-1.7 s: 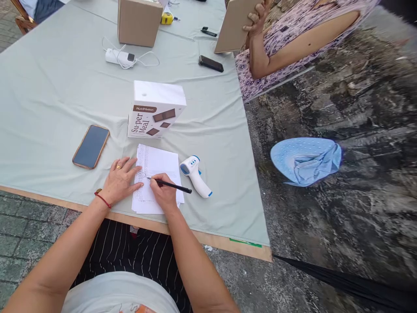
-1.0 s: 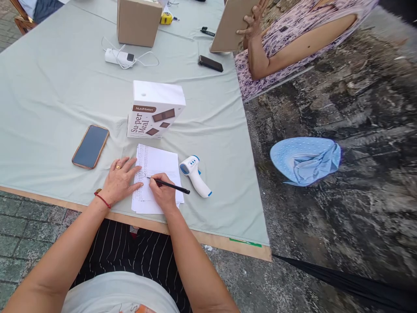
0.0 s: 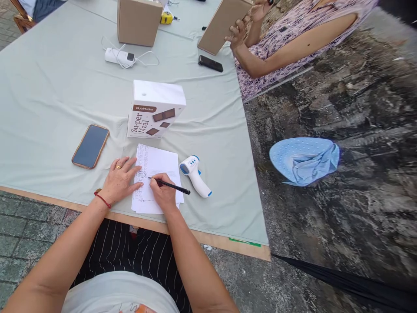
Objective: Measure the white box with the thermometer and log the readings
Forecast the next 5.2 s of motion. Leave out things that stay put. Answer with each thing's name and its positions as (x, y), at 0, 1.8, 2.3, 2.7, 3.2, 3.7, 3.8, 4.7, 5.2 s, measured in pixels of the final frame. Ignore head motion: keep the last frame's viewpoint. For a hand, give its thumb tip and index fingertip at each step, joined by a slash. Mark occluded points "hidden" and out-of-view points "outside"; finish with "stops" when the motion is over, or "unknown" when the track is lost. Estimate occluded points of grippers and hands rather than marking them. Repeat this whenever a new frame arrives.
white Super Meal box: (155, 110) (151, 116) (148, 113) (146, 110) (143, 106) (153, 111) (153, 112) (156, 110) (156, 110)
white and blue infrared thermometer: (195, 175) hidden (166, 126) (172, 138) (193, 168) (185, 174) (186, 174) (187, 180) (187, 180)
black pen: (170, 184) (161, 180) (161, 180) (161, 180) (161, 180) (161, 180) (161, 180) (176, 187) (171, 185)
left hand: (141, 183)/(142, 170) (133, 128)/(131, 123) unknown

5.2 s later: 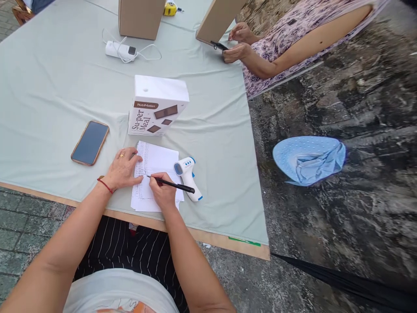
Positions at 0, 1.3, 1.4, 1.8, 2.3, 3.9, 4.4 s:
white and blue infrared thermometer: (188, 177) (188, 177) (188, 177) (188, 177) (188, 177) (182, 168) (169, 149)
left hand: (140, 177)/(142, 163) (141, 177)/(142, 163) (141, 176)/(141, 163) (141, 176)/(141, 163) (141, 176)/(141, 163) (138, 132)/(125, 105) (136, 123)/(133, 116)
right hand: (152, 178)/(150, 178) (152, 179)/(150, 179) (152, 179)/(150, 179) (152, 179)/(150, 179) (152, 179)/(151, 179) (172, 174)/(177, 159) (165, 152)/(160, 161)

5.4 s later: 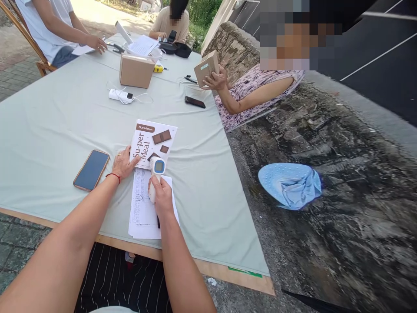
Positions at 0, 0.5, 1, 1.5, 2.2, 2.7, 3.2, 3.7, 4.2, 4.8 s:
white and blue infrared thermometer: (156, 172) (175, 187) (186, 195) (183, 198) (186, 205) stops
black pen: (158, 221) (158, 221) (158, 221) (158, 221) (162, 209) (167, 216) (167, 212) stops
left hand: (140, 155)/(134, 148) (141, 155)/(135, 148) (138, 153)/(130, 140) (135, 157)/(126, 143) (139, 206)/(141, 192) (142, 207)/(143, 193) (141, 204)/(143, 193) stops
right hand: (153, 175)/(152, 183) (168, 192)/(162, 195) (176, 199)/(168, 197) (175, 202)/(182, 198) (161, 197)/(156, 189) (159, 203)/(151, 196) (151, 206)/(149, 207) stops

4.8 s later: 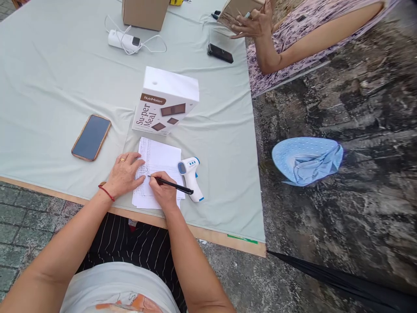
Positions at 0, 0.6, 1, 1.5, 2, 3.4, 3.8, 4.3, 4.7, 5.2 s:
white Super Meal box: (166, 102) (166, 102) (166, 102) (166, 102) (166, 102) (157, 87) (137, 119) (137, 127) (142, 129) (141, 130)
white and blue infrared thermometer: (191, 177) (191, 177) (191, 177) (191, 177) (191, 177) (191, 177) (191, 177) (190, 175) (165, 161) (157, 155)
black pen: (171, 183) (171, 184) (171, 184) (171, 184) (166, 182) (157, 175) stops
left hand: (142, 175)/(144, 164) (142, 175)/(144, 164) (142, 175)/(144, 164) (142, 175)/(144, 164) (141, 174)/(143, 164) (139, 105)/(130, 98) (119, 127)/(117, 121) (122, 131)/(121, 126) (128, 135)/(126, 127) (128, 137)/(127, 128)
right hand: (152, 178)/(151, 180) (154, 177)/(152, 179) (153, 177)/(151, 179) (154, 177)/(152, 179) (168, 172)/(160, 162) (160, 163)/(153, 157) (162, 163)/(155, 157) (179, 174)/(184, 170) (154, 152)/(153, 155) (150, 146)/(149, 151)

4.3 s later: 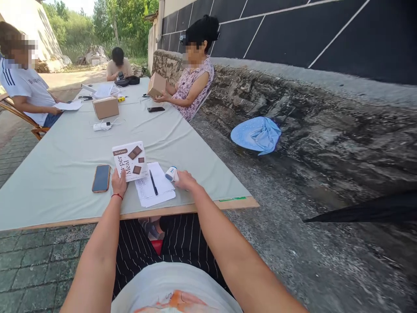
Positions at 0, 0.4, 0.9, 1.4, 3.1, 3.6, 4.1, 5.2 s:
white Super Meal box: (130, 162) (133, 163) (133, 163) (133, 164) hidden hidden (130, 152) (130, 152)
white and blue infrared thermometer: (173, 176) (143, 166) (140, 168) (139, 169) (168, 193) (175, 177) (178, 181) (178, 181)
black pen: (153, 182) (153, 182) (153, 182) (153, 182) (153, 182) (153, 182) (153, 182) (154, 191)
right hand: (173, 182)/(174, 178) (143, 168)/(144, 171) (140, 167)/(142, 171) (139, 168)/(140, 170) (168, 190)/(168, 194) (177, 181)/(181, 176) (163, 186)/(166, 178) (160, 183)/(160, 186)

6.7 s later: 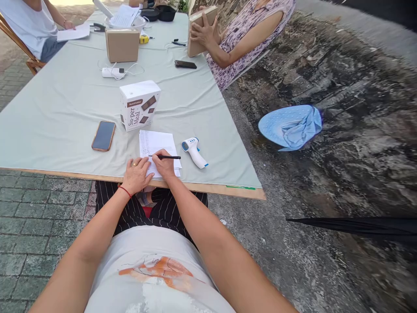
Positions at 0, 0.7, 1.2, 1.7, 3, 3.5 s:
right hand: (155, 156)/(156, 159) (156, 156)/(156, 158) (156, 156)/(157, 158) (156, 156)/(157, 158) (158, 154)/(158, 156) (167, 150)/(158, 143)

